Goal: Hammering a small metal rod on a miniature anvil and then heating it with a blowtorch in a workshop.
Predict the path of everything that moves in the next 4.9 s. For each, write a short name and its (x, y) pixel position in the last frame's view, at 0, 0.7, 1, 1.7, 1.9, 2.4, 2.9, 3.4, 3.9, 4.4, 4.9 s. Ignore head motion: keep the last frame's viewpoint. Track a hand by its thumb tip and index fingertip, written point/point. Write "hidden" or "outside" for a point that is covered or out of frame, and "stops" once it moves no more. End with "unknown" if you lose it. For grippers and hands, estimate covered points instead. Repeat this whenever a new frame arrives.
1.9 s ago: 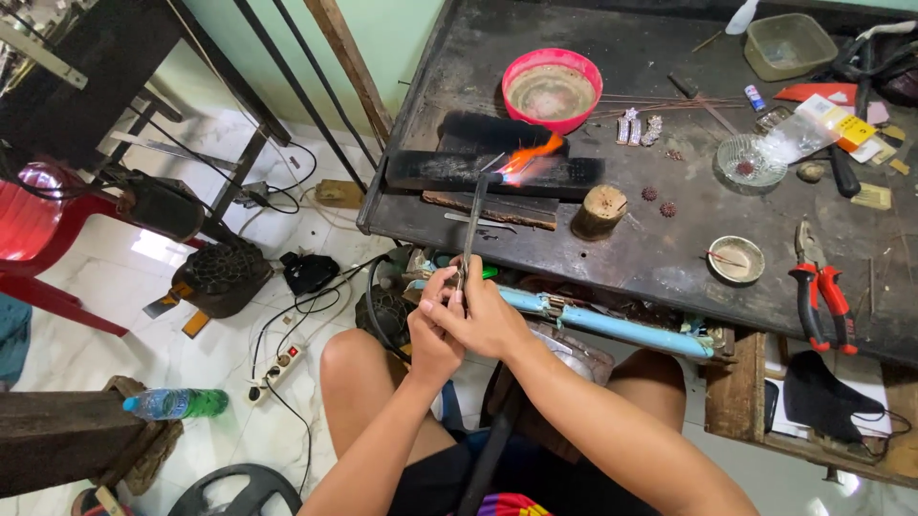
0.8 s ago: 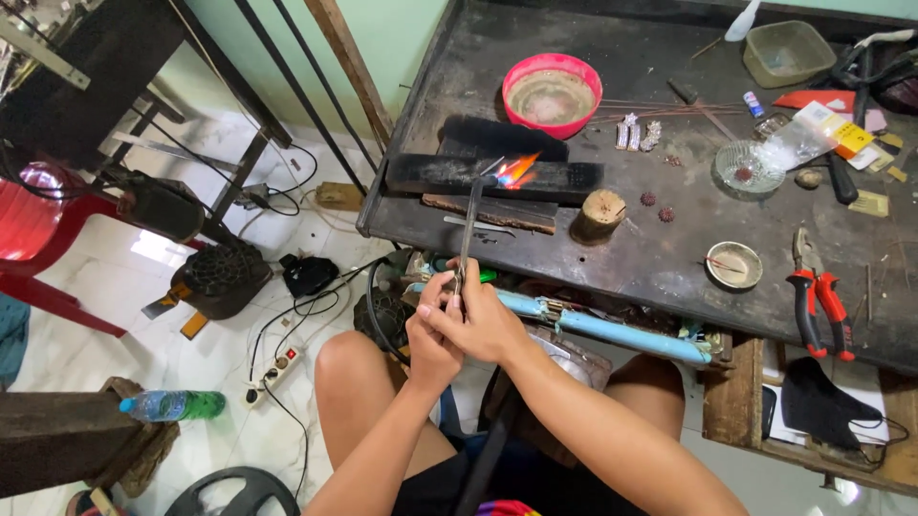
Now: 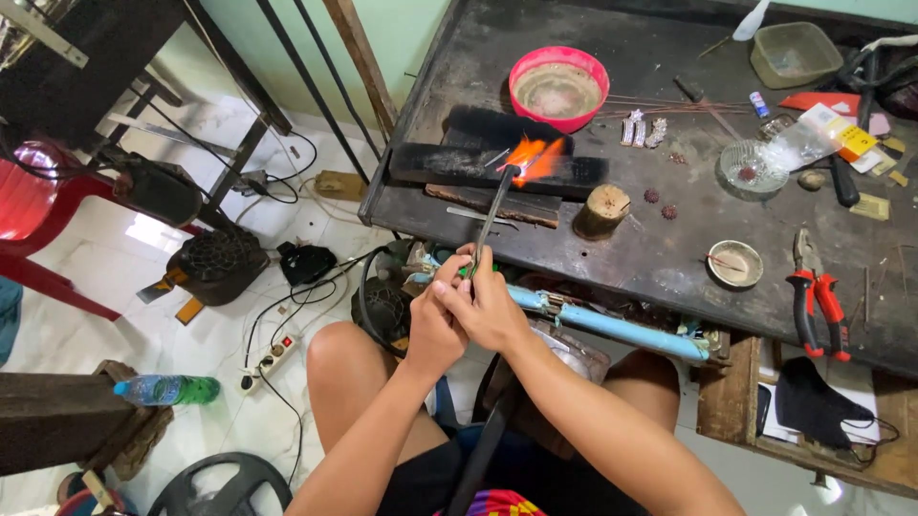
left hand: (467, 286)/(467, 258) (472, 282)/(472, 252) (474, 285)/(476, 254) (473, 285)/(474, 254) (474, 286)/(474, 255) (467, 287)/(467, 258) (458, 287)/(480, 261) (463, 286)/(492, 258) stops
right hand: (435, 288)/(455, 263) (435, 287)/(454, 261) (437, 286)/(454, 262) (438, 285)/(458, 259) (441, 278)/(459, 258) (437, 284)/(456, 261) (427, 332)/(428, 316) (419, 367)/(415, 290) (416, 362)/(417, 277) (419, 359)/(417, 283) (420, 359)/(416, 288)

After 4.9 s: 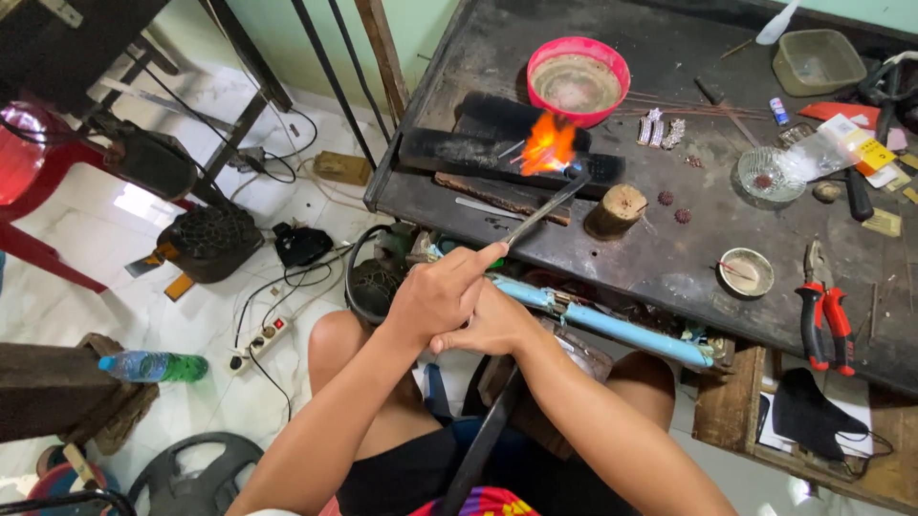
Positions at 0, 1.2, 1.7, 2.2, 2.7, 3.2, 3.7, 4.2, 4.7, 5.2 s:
metal blowtorch: (505, 244) (483, 245) stops
left hand: (475, 270)/(507, 245) (466, 267)/(484, 247) (462, 267)/(478, 243) stops
right hand: (425, 347)/(422, 273) (419, 345)/(428, 318) (419, 341)/(425, 319) (417, 347)/(429, 323) (416, 347)/(429, 324) (417, 349)/(431, 326) (416, 348)/(431, 326) (418, 345)/(434, 323) stops

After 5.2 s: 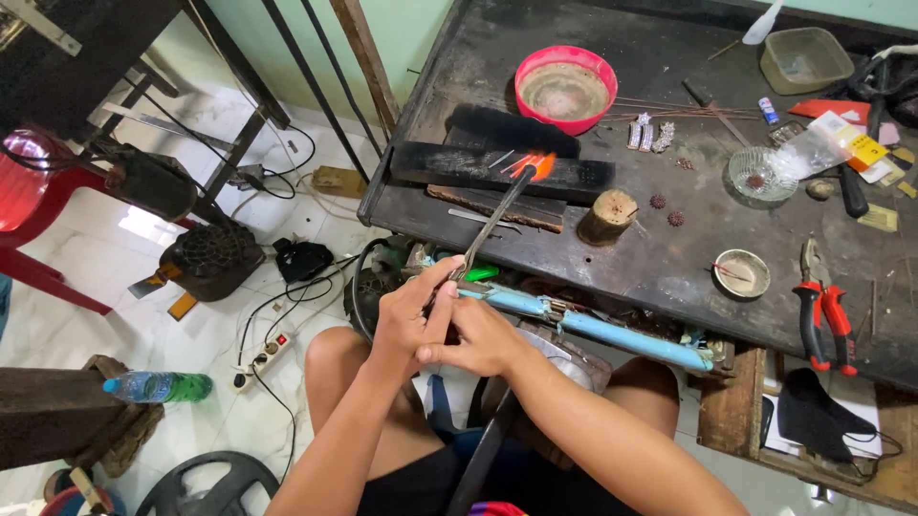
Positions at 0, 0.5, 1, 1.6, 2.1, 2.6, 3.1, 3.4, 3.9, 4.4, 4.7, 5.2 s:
metal blowtorch: (468, 258) (461, 255) (441, 255) (438, 253) (440, 258) (439, 258) (440, 255) (439, 256) (436, 253) stops
left hand: (450, 285)/(463, 260) (444, 285)/(453, 259) (430, 288)/(432, 259) (431, 287)/(430, 257) (430, 289)/(429, 259) (430, 290)/(428, 259) (431, 288)/(430, 258) (430, 288)/(428, 258) (427, 285)/(425, 254) (429, 274)/(427, 245) stops
right hand: (412, 357)/(433, 336) (409, 348)/(430, 333) (404, 348)/(428, 336) (402, 346)/(429, 334) (400, 346)/(433, 337) (402, 347)/(435, 337) (403, 344)/(432, 338) (402, 344)/(433, 337) (402, 342)/(433, 333) (398, 326)/(432, 320) stops

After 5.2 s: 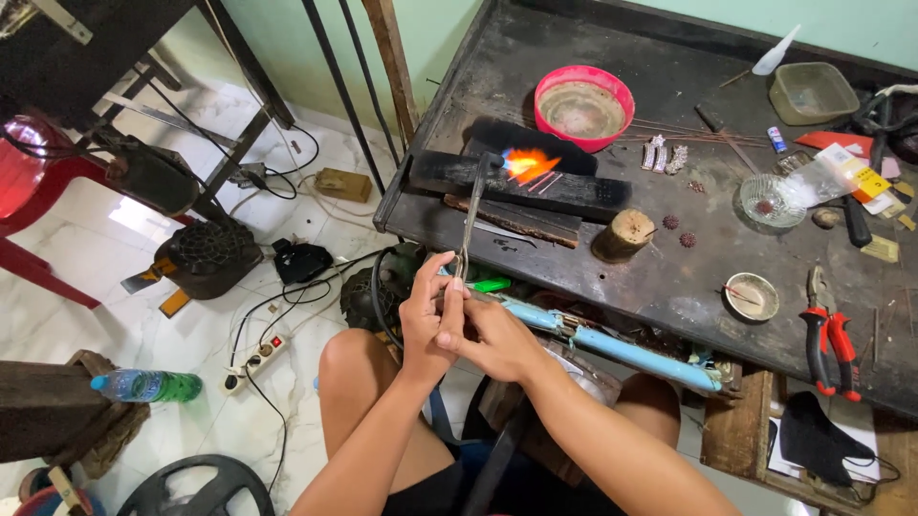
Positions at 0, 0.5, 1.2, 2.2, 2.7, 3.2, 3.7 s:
right hand: (425, 333)/(451, 329) (424, 344)/(453, 339) (427, 345)/(457, 338) (422, 342)/(453, 338) (424, 347)/(451, 340) (482, 376)/(489, 341) (790, 486)/(817, 512)

